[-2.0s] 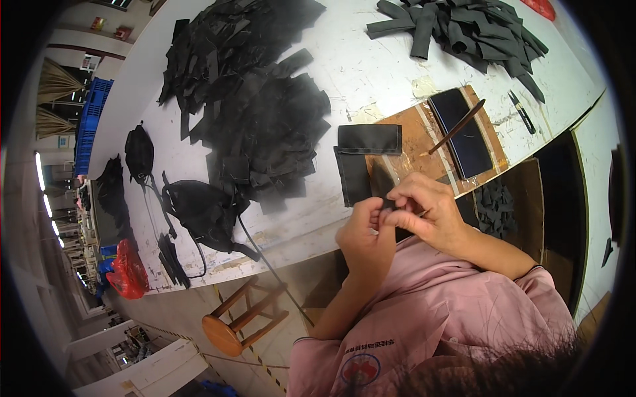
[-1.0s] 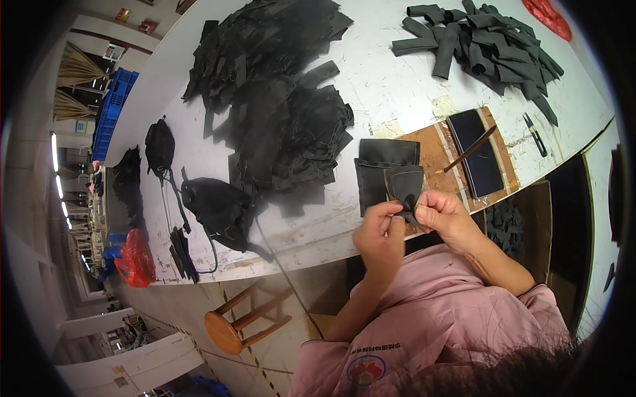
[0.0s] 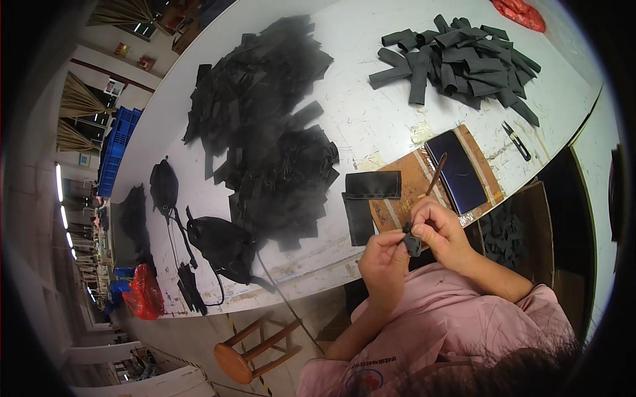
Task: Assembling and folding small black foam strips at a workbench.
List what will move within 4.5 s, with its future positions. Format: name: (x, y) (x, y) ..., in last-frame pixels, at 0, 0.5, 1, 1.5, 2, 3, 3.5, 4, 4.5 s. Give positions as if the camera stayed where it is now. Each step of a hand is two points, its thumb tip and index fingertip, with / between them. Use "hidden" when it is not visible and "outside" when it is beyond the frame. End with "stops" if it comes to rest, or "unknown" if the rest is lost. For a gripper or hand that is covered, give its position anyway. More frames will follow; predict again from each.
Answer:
small black fabric sleeve: (412, 241) (442, 172) (426, 175) (421, 166) (431, 171) (415, 167) (425, 174) hidden hidden
left hand: (405, 243)/(403, 235) (413, 174)/(424, 152) (410, 171)/(414, 154) (416, 172)/(416, 162) (443, 176)/(441, 160) (386, 159)/(393, 153) (416, 165)/(415, 155) (443, 311)/(450, 298) (344, 240)/(326, 230)
right hand: (413, 227)/(417, 230) (453, 150)/(453, 162) (429, 157)/(430, 176) (440, 189)/(450, 163) (438, 182)/(442, 175) (434, 184)/(442, 178) (431, 190)/(438, 183) (473, 41)/(457, 57) (415, 232)/(424, 227)

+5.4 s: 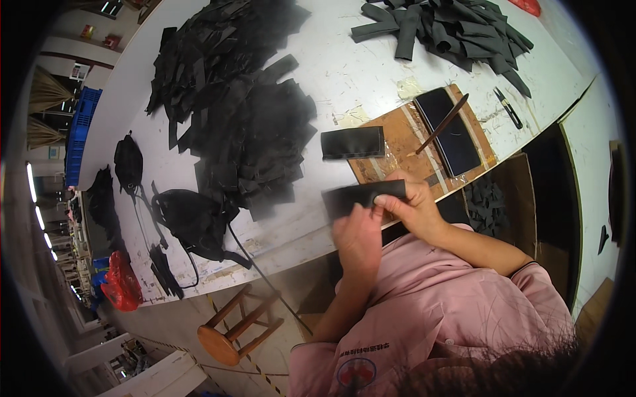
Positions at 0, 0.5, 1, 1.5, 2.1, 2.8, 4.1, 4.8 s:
small black fabric sleeve: (364, 198) (387, 189) (389, 191) (384, 189) (366, 198) (378, 193) (471, 168) (422, 124)
left hand: (356, 203)/(353, 186) (369, 195)/(353, 183) (390, 213)/(382, 216) (380, 212)/(376, 213) (377, 216)/(375, 208) (371, 202)/(367, 192) (432, 147)/(451, 124) (400, 121)/(413, 105)
right hand: (375, 204)/(374, 198) (392, 197)/(400, 195) (399, 204)/(403, 193) (406, 205)/(399, 197) (387, 225)/(390, 208) (391, 201)/(389, 204) (486, 128)/(481, 141) (422, 109)/(427, 131)

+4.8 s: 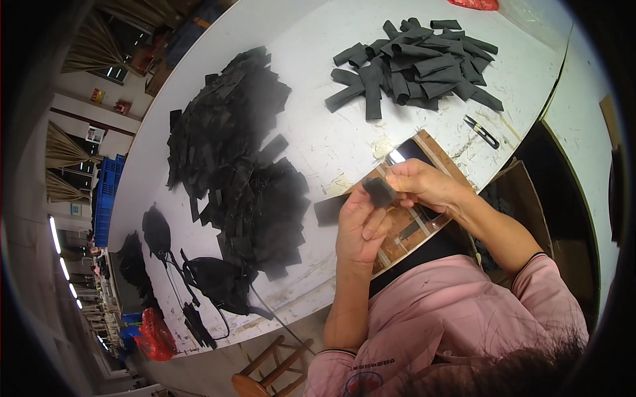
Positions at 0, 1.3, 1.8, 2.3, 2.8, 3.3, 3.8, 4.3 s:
small black fabric sleeve: (379, 192) (395, 182) (396, 184) (364, 186) hidden hidden hidden hidden
small black fabric sleeve: (330, 210) (330, 210) (330, 210) (330, 210) (338, 202) (363, 228) stops
left hand: (362, 191)/(372, 174) (397, 188)/(391, 174) (392, 184)/(388, 174) (332, 193)/(334, 185) (332, 209)/(327, 207) (329, 254)/(341, 245) (348, 259)/(350, 251) (347, 257)/(346, 254)
right hand: (380, 176)/(389, 192) (392, 203)/(401, 197) (388, 205)/(401, 199) (384, 198)/(405, 196) (385, 242)/(396, 242) (360, 235)/(359, 240) (362, 238)/(364, 241) (365, 251)/(376, 241)

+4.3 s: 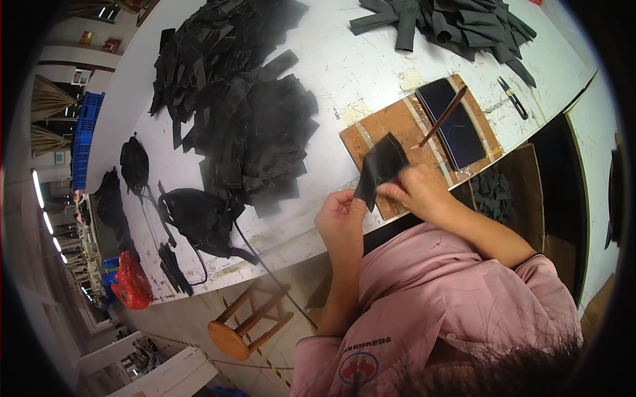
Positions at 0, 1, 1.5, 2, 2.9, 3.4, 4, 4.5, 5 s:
small black fabric sleeve: (380, 169) (376, 175) (366, 188) (379, 211) (385, 197) (398, 219) (395, 211) (411, 232) (491, 109)
left hand: (361, 195)/(359, 192) (365, 195)/(361, 193) (376, 200)/(368, 185) (383, 201)/(378, 179) (388, 180)/(382, 170) (406, 211)/(404, 174) (398, 186)/(394, 184) (415, 222)/(413, 198) (418, 104)/(429, 81)
right hand: (381, 191)/(392, 182) (376, 194)/(377, 189) (384, 187)/(384, 187) (387, 176)/(381, 182) (401, 165)/(407, 170) (413, 168)/(416, 176) (416, 168)/(419, 169) (419, 179)/(421, 186) (473, 95)/(470, 112)

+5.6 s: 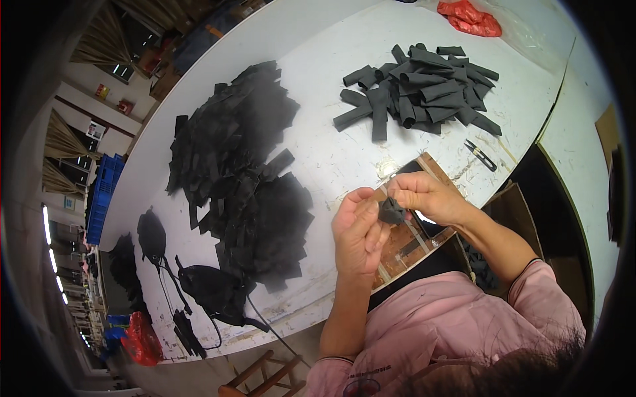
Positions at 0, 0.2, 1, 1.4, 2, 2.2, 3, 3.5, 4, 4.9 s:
small black fabric sleeve: (392, 210) (375, 204) (389, 208) (361, 208) (396, 204) (401, 204) (397, 205) (384, 209) (399, 202) hidden
left hand: (369, 203)/(368, 187) (354, 199)/(357, 182) (379, 213)/(373, 197) (371, 218)/(368, 208) (412, 201)/(404, 194) (400, 205)/(394, 189) (381, 199)/(383, 190) (365, 205)/(366, 195) (386, 197)/(385, 189) (302, 225)/(283, 215)
right hand: (387, 191)/(391, 206) (385, 187)/(390, 200) (391, 195)/(393, 207) (390, 222)/(397, 199) (396, 222)/(402, 214) (401, 221)/(403, 210) (398, 220)/(398, 205) (391, 223)/(391, 207) (400, 217)/(409, 210) (404, 118)/(407, 105)

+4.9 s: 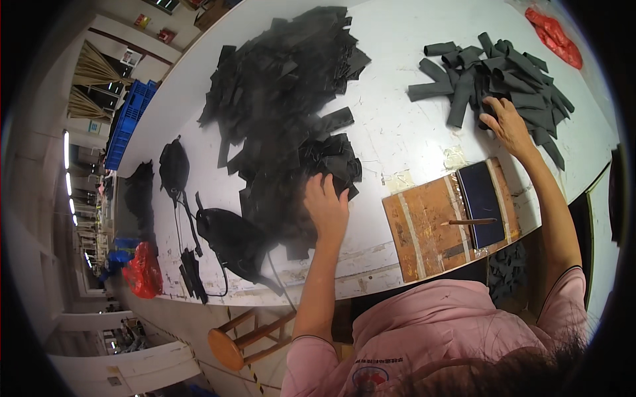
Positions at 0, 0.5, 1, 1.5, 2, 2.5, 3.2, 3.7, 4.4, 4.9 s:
bunch of flat black fabric pieces: hidden hidden hidden hidden (297, 156) (301, 157) (397, 215) stops
small black fabric sleeve: (336, 120) (336, 120) (336, 120) (336, 120) (336, 120) (336, 120) (336, 120) (336, 120) (363, 132) (357, 185)
left hand: (346, 191)/(330, 176) (328, 235)/(323, 223) (326, 226)/(309, 212) (322, 223)/(311, 215) (300, 165)/(289, 152) (289, 177)/(289, 158) (355, 193)/(346, 167) (332, 166)/(314, 141) (359, 142)/(363, 132) (360, 204)/(353, 190)

